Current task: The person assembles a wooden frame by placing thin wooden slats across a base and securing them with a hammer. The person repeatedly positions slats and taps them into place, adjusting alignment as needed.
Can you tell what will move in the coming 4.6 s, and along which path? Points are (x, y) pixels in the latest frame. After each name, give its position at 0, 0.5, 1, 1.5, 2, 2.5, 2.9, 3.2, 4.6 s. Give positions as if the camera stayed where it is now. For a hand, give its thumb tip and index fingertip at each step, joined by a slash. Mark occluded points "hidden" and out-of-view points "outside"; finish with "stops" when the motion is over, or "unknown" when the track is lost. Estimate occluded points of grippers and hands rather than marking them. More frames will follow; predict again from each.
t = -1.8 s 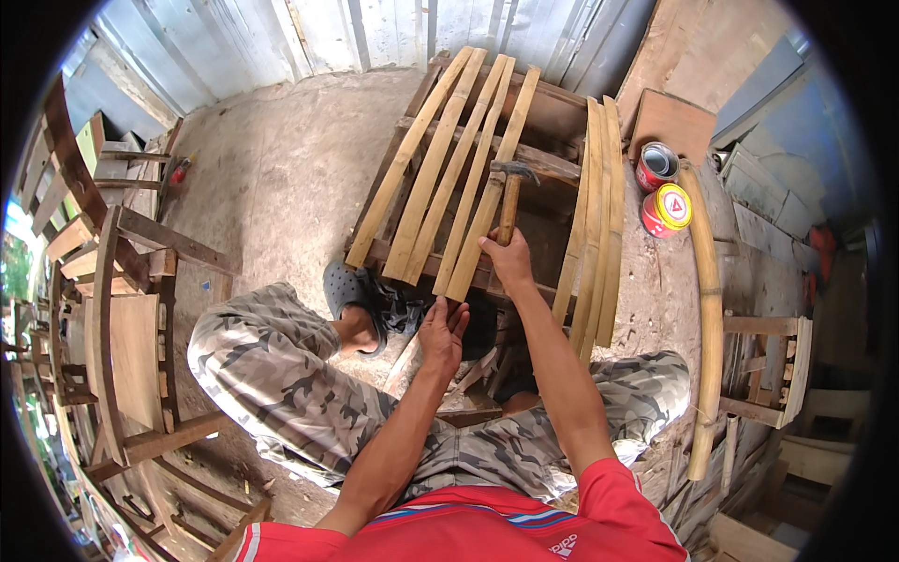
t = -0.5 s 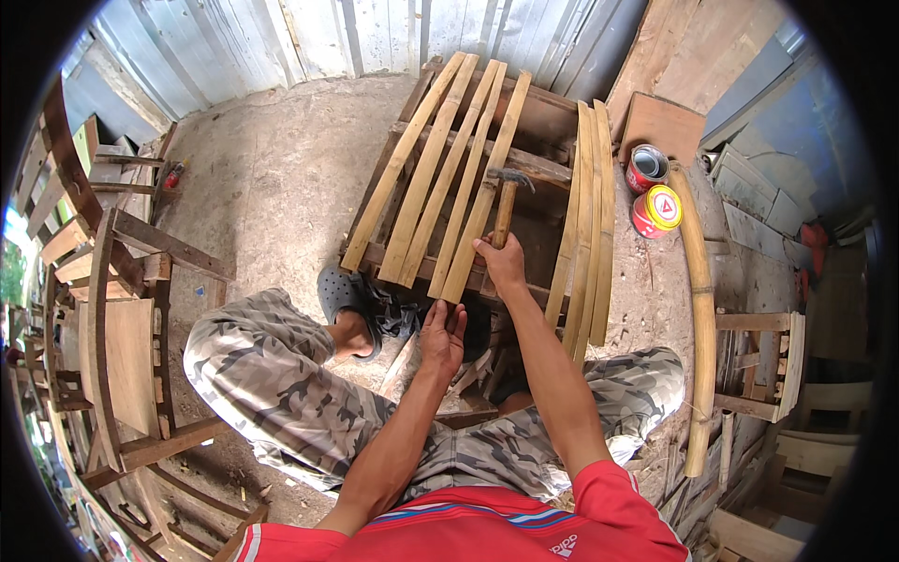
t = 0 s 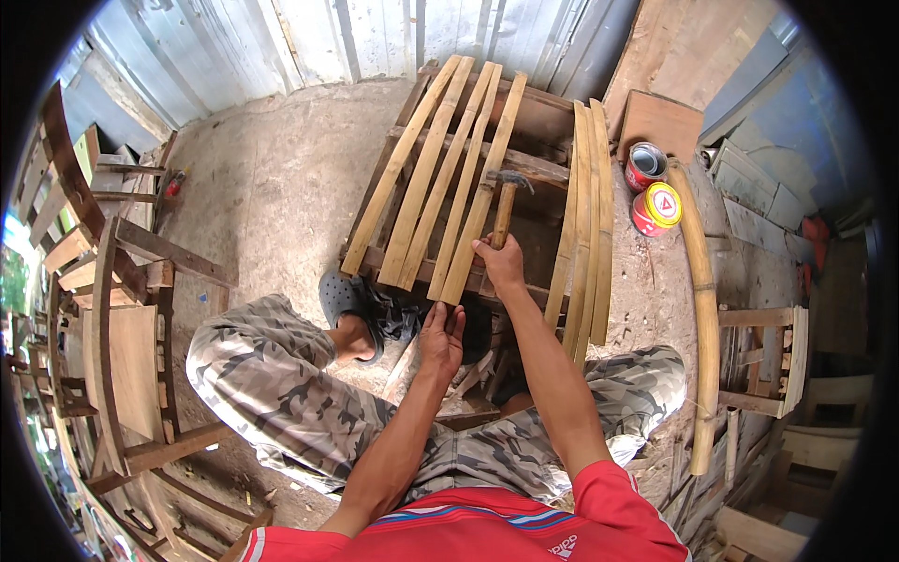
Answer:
claw hammer with wooden handle: (504, 208) (503, 208) (503, 207) (504, 209) (507, 209) (518, 229) stops
left hand: (437, 303)/(443, 299) (437, 304)/(442, 299) (436, 303)/(442, 298) (438, 303)/(443, 298) (435, 305)/(441, 300) (416, 303)/(422, 309) (440, 333)/(441, 333) (442, 332)/(441, 334) (443, 326)/(446, 321)
right hand: (474, 242)/(486, 239) (473, 242)/(485, 239) (473, 241)/(485, 240) (475, 241)/(487, 240) (478, 238)/(489, 239) (491, 256)/(503, 260) stops

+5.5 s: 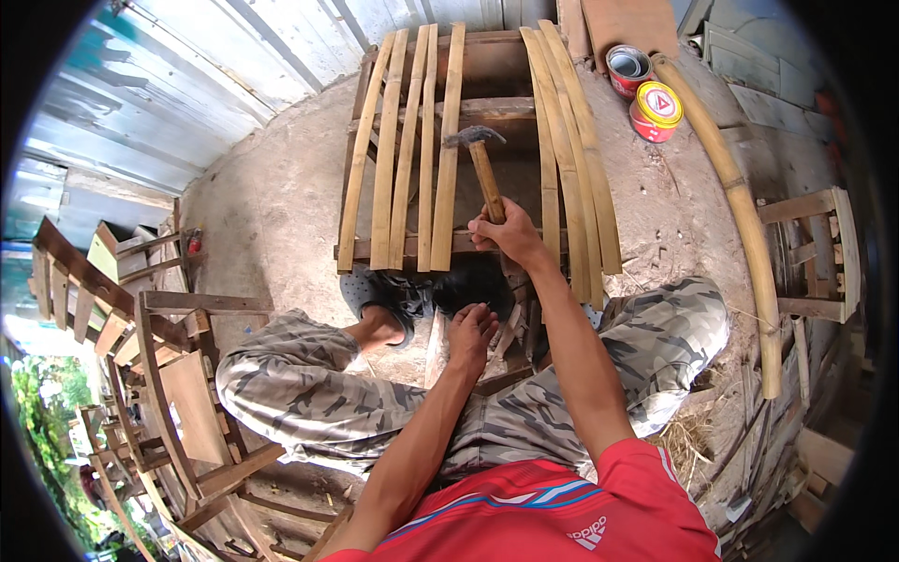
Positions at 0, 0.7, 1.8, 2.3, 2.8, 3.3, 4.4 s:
claw hammer with wooden handle: (485, 176) (528, 188) (490, 202) (482, 208) (478, 210) (476, 253) (476, 261)
small metal nail: hidden (498, 250) (434, 235) (447, 238) stops
left hand: (476, 304)/(477, 302) (489, 244)/(494, 241) (432, 238)/(430, 235) (443, 245)/(440, 238) (442, 246)/(440, 239) (443, 248)/(441, 242) (446, 251)/(445, 245)
right hand: (471, 224)/(483, 217) (507, 246)/(517, 233) (483, 246)/(496, 246) (478, 252)/(495, 248) (476, 253)/(494, 247) (492, 290)/(502, 275) (492, 298)/(501, 279)

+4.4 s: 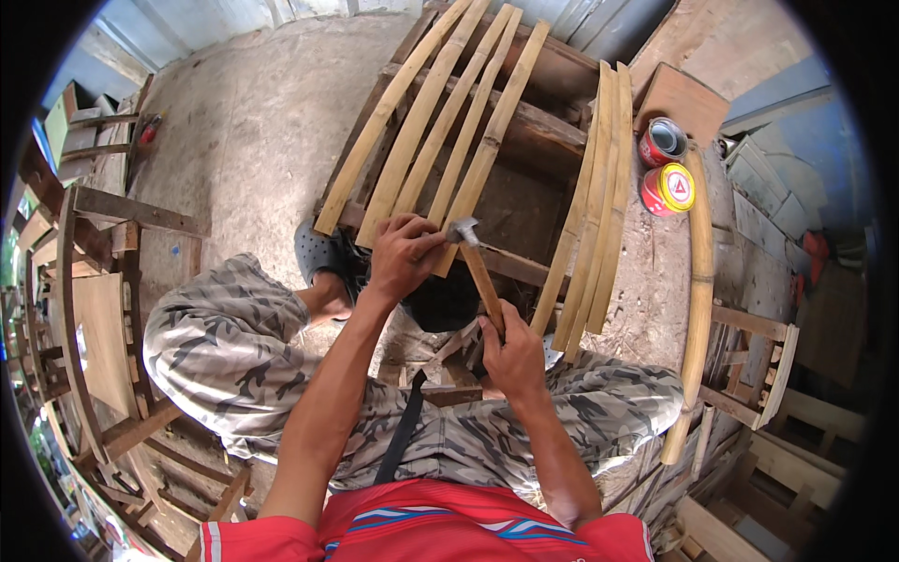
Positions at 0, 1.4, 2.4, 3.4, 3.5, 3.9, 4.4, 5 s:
claw hammer with wooden handle: (479, 274) (482, 278) (502, 269) (485, 276) (484, 277) (474, 280) (492, 274) (502, 281)
left hand: (443, 246)/(444, 240) (443, 247)/(443, 240) (478, 201)/(470, 146) (488, 201)/(467, 134) stops

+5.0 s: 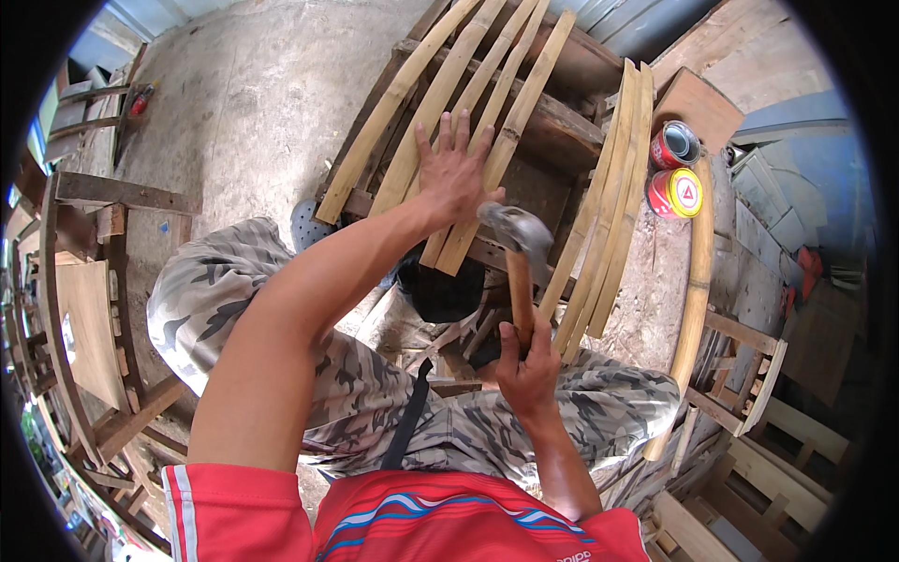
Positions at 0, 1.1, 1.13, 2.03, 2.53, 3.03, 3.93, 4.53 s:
claw hammer with wooden handle: (520, 281) (493, 281) (499, 277) (499, 279) (512, 287) (487, 283) (528, 284) (519, 279)
right hand: (503, 328)/(520, 306) (495, 328)/(510, 310) (495, 326)/(511, 309) (495, 327)/(508, 311) (495, 332)/(512, 313) (490, 328)/(503, 313) (503, 328)/(519, 309) (503, 323)/(517, 310)

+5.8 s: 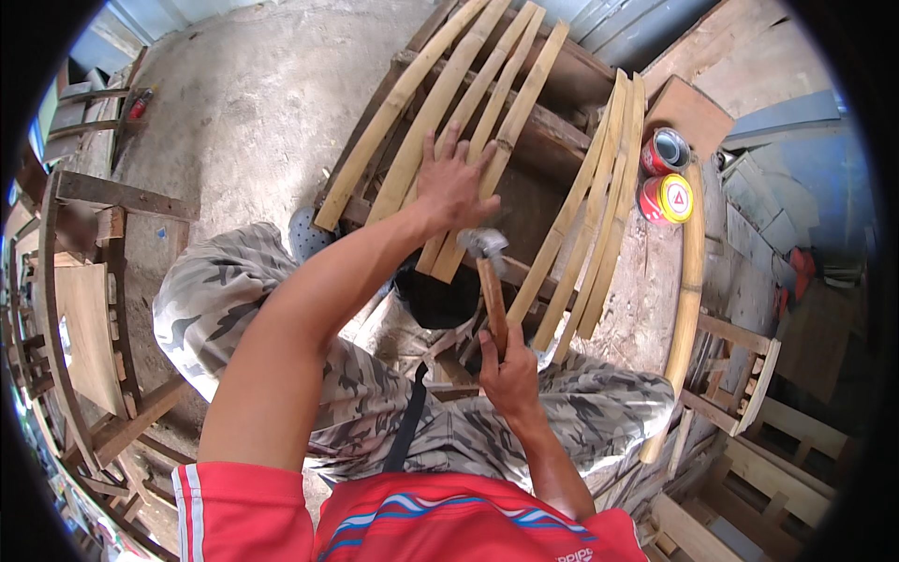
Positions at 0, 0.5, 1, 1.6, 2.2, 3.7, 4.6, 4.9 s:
claw hammer with wooden handle: (492, 288) (520, 299) (481, 291) (480, 292) (492, 295) (477, 290) stops

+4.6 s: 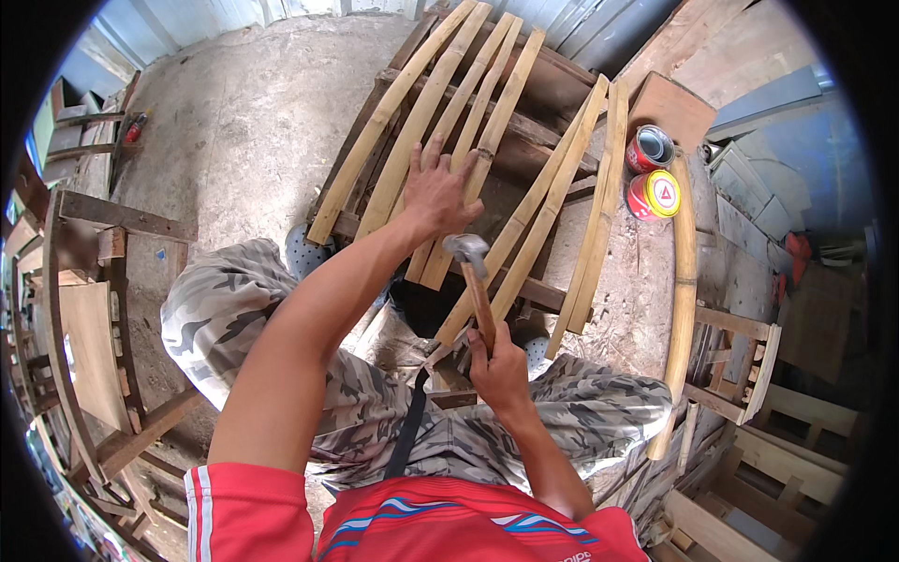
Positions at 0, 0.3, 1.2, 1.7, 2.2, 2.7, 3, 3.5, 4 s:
claw hammer with wooden handle: (476, 291) (472, 292) (481, 308) (497, 307) (493, 312) (482, 305) (486, 309) (546, 321) (614, 263)
left hand: (477, 202)/(474, 148) (478, 204)/(474, 149) (486, 202)/(473, 145) (496, 185)/(486, 134) (507, 172)/(499, 125) (504, 170)/(500, 128) (502, 169)/(501, 125) (501, 163)/(494, 119) (546, 206)/(516, 184)
right hand: (472, 336)/(484, 333) (469, 333)/(481, 334) (478, 345)/(485, 347) (489, 345)/(496, 348) (484, 350)/(489, 353) (473, 343)/(477, 347) (479, 350)/(482, 351) (534, 364)/(530, 367) (580, 286)/(593, 291)

